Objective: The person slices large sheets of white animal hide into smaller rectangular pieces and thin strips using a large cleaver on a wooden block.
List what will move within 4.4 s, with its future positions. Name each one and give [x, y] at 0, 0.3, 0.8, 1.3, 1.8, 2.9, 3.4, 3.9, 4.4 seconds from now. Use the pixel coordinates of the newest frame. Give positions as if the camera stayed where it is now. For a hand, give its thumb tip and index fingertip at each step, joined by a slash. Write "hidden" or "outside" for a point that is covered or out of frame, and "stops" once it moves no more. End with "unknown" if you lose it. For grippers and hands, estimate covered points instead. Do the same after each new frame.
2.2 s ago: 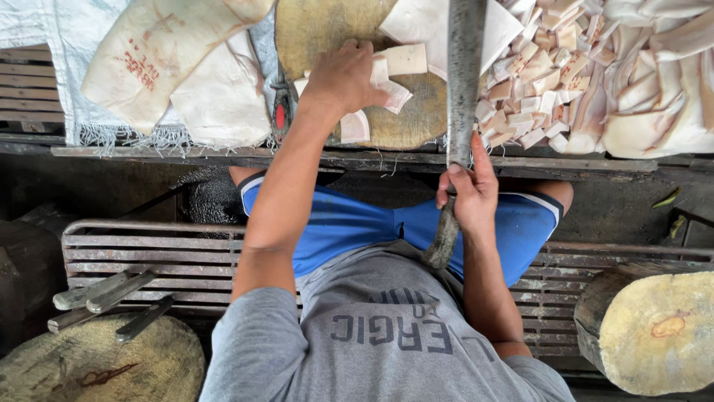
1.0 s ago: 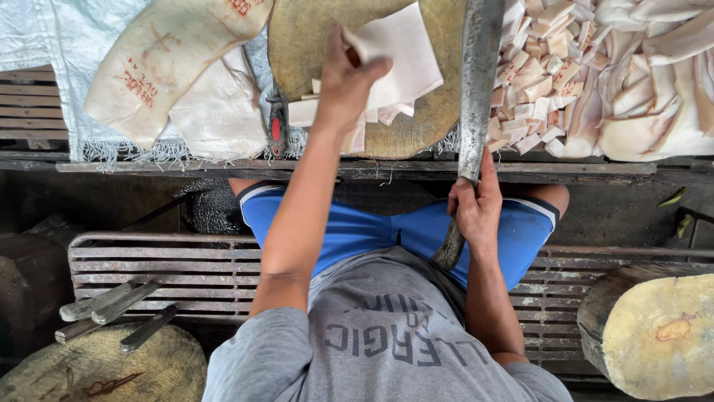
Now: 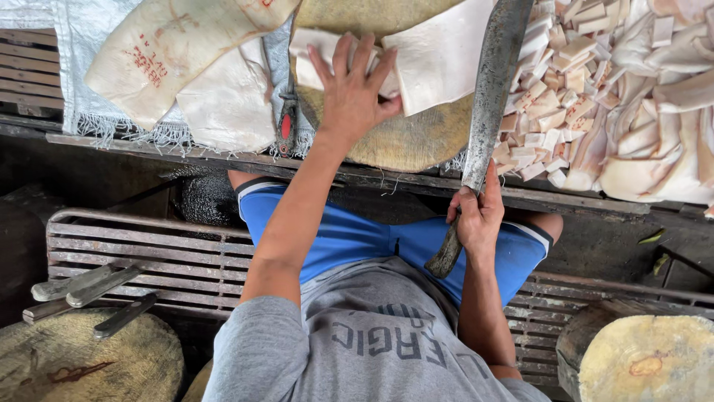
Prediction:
large cleaver: [489, 112] [479, 110] [478, 111] [484, 128] [444, 128] [443, 123] [636, 236] [458, 135] [510, 132]
rectangular white hide sheet: [437, 58] [437, 58] [441, 48] [432, 102] [412, 123] [403, 120] [406, 111] [391, 126] [378, 125]
bunch of white hide strips: [340, 61] [333, 20] [345, 50] stops
left hand: [400, 102]/[388, 51] [394, 38]/[379, 13] [434, 65]/outside [422, 119]/[413, 90] [392, 135]/[383, 106] [385, 128]/[375, 107] [386, 125]/[375, 108] [379, 129]/[368, 104] [443, 90]/[455, 86]
right hand: [466, 192]/[491, 155] [462, 187]/[486, 151] [462, 189]/[484, 152] [473, 208]/[499, 170] [454, 212]/[467, 176] [454, 203]/[467, 169] [530, 230]/[582, 231] [474, 209]/[486, 173] [490, 205]/[522, 169]

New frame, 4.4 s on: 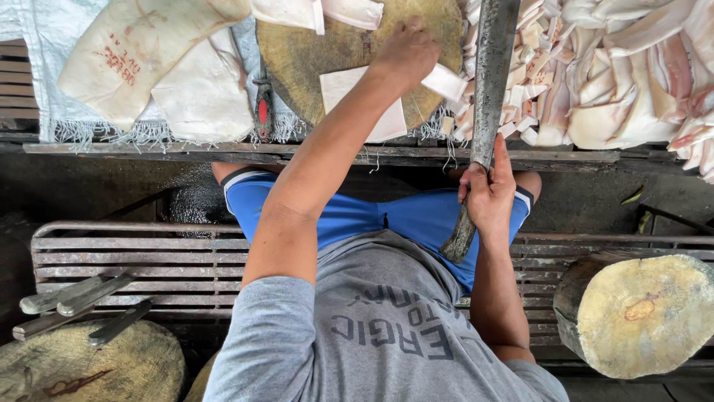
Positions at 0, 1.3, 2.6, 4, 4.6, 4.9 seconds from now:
large cleaver: [489, 95] [430, 90] [429, 97] [475, 95] [454, 97] [438, 87]
rectangular white hide sheet: [359, 103] [386, 96] [381, 110] [375, 115] [373, 97] [399, 88]
white hide strip: [441, 79] [322, 22] stops
white hide strip: hidden hidden [409, 81] [419, 74] [323, 39] [323, 39]
left hand: [420, 61]/[432, 56] [355, 79]/[343, 84] [367, 98]/[361, 86] [401, 77]/[403, 67] [363, 105]/[335, 83] [384, 79]/[365, 54]
right hand: [476, 171]/[503, 131] [446, 180]/[459, 144] [439, 168]/[453, 134] [466, 177]/[490, 139] [454, 174]/[472, 136] [454, 178]/[468, 142]

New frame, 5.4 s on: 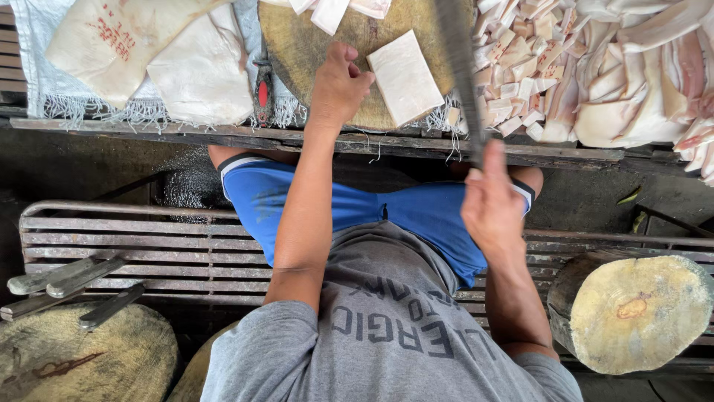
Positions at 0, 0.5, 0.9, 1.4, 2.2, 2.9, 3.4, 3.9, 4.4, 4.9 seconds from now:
large cleaver: [464, 78] [410, 93] [441, 87] [414, 95] [493, 107] [400, 102] [405, 101] [397, 107] [486, 97] [471, 100]
rectangular white hide sheet: [405, 78] [405, 89] [397, 95] [385, 107] [387, 106] [387, 105] [384, 105] [384, 109] hidden hidden
white hide strip: hidden hidden [428, 68] [428, 68] [428, 68] [428, 68] [428, 68] [428, 68] [434, 66] [429, 35]
left hand: [369, 75]/[353, 57] [388, 75]/[365, 37] [388, 79]/[379, 67] [365, 133]/[357, 104] [376, 127]/[365, 107] [378, 125]/[369, 103] [380, 125]/[370, 102] [380, 134]/[358, 113] [411, 55]/[423, 22] [409, 44]/[401, 35]
right hand: [482, 180]/[504, 143] [442, 175]/[446, 137] [453, 161]/[467, 125] [442, 177]/[448, 143] [478, 187]/[507, 158] [438, 187]/[447, 154] [439, 192]/[445, 158] [435, 197]/[437, 166] [479, 171]/[502, 132] [472, 187]/[491, 152]

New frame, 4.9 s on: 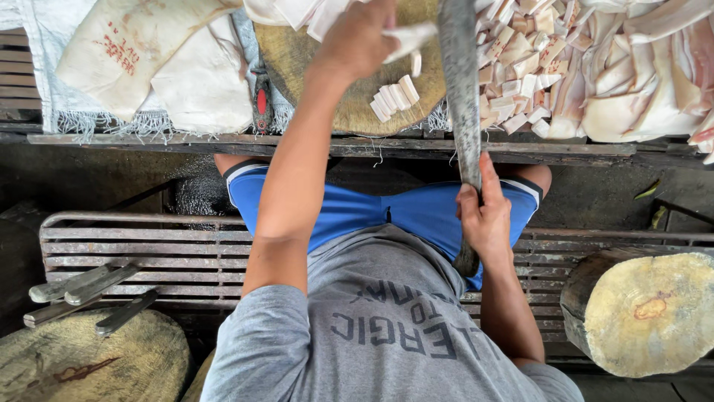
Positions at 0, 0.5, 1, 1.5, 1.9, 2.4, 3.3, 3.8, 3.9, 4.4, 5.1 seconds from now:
large cleaver: [463, 100] [429, 100] [506, 101] [452, 91] [401, 99] [393, 106] [395, 112] [379, 133] [379, 132] [532, 80] [470, 89]
white hide strip: [326, 18] [326, 18] [326, 18] [326, 18] [326, 18] [326, 18] [326, 18] [326, 18] [326, 18] [333, 11] [391, 109]
white hide strip: [407, 40] [367, 82] [377, 109] [374, 110] [378, 111] [373, 115] [374, 110] [377, 108] [377, 108] hidden hidden
left hand: [397, 45]/[388, 37] [359, 83]/[364, 63] [360, 113]/[352, 92] [359, 108]/[360, 99] [364, 105]/[364, 95] [359, 107]/[356, 97] [361, 111]/[350, 103] [303, 72]/[295, 60] [296, 57]/[281, 35] [338, 40]/[319, 5] [366, 119]/[365, 100]
right hand: [468, 189]/[486, 153] [459, 185]/[465, 151] [493, 188]/[526, 161] [467, 184]/[485, 149] [445, 192]/[444, 156] [439, 198]/[437, 162] [434, 200]/[432, 172] [434, 218]/[434, 186] [439, 206]/[443, 176] [514, 153]/[539, 122] [479, 183]/[499, 148]

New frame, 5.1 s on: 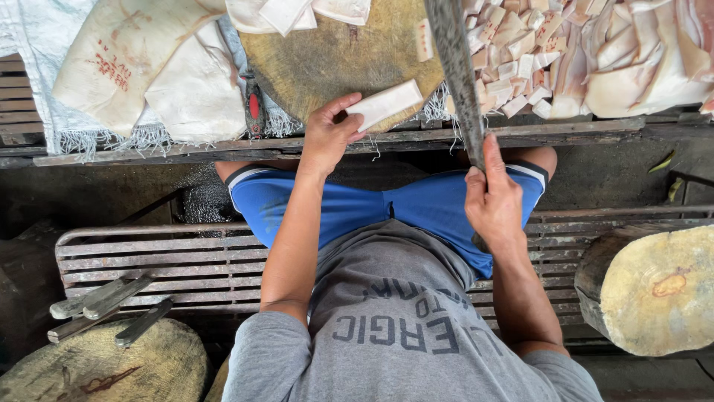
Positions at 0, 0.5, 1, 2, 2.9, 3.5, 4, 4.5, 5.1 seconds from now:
large cleaver: [461, 78] [412, 95] [393, 94] [374, 102] [436, 96] [365, 130] [545, 63] [466, 87] [400, 92]
white hide strip: [283, 13] [283, 13] [283, 13] [283, 13] [283, 13] [283, 13] [327, 13] [375, 104] [373, 102]
white hide strip: [385, 105] [359, 114] [358, 111] [359, 112] [357, 109] [359, 104] hidden hidden hidden
left hand: [360, 117]/[358, 99] [339, 130]/[334, 112] [343, 126]/[338, 108] [352, 118]/[340, 108] [348, 117]/[334, 106] [269, 40]/[245, 10] [320, 34]/[302, 20] [358, 107]/[354, 95] [346, 115]/[342, 102]
right hand: [477, 172]/[495, 135] [457, 186]/[468, 158] [444, 185]/[441, 148] [427, 189]/[421, 155] [438, 191]/[444, 169] [439, 203]/[442, 169] [527, 139]/[548, 110] [472, 169]/[490, 134] [445, 181]/[443, 145]

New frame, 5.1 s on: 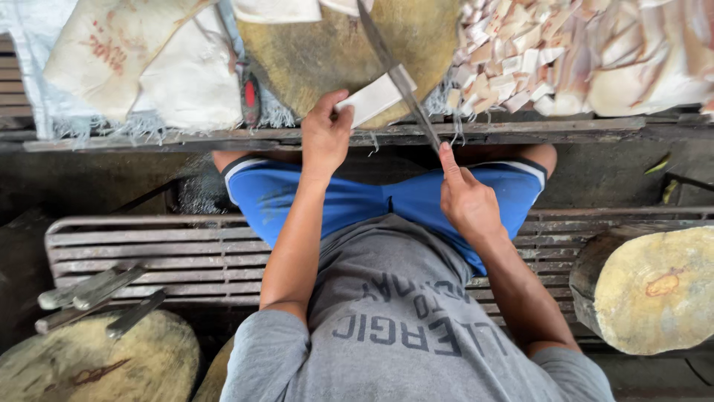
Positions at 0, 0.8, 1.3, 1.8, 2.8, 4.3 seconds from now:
large cleaver: [404, 87] [511, 86] [499, 88] [495, 93] [479, 52] [439, 97]
white hide strip: [277, 10] [277, 10] [277, 10] [276, 13] [274, 17] [376, 102]
left hand: [349, 110]/[345, 96] [353, 105]/[348, 90] [354, 103]/[344, 93] [357, 105]/[342, 96] [269, 31]/[227, 3] [356, 112]/[352, 100]
right hand: [448, 177]/[447, 141] [491, 176]/[523, 150] [484, 176]/[514, 148] [479, 181]/[508, 153] [500, 134]/[521, 103] [464, 176]/[471, 149]

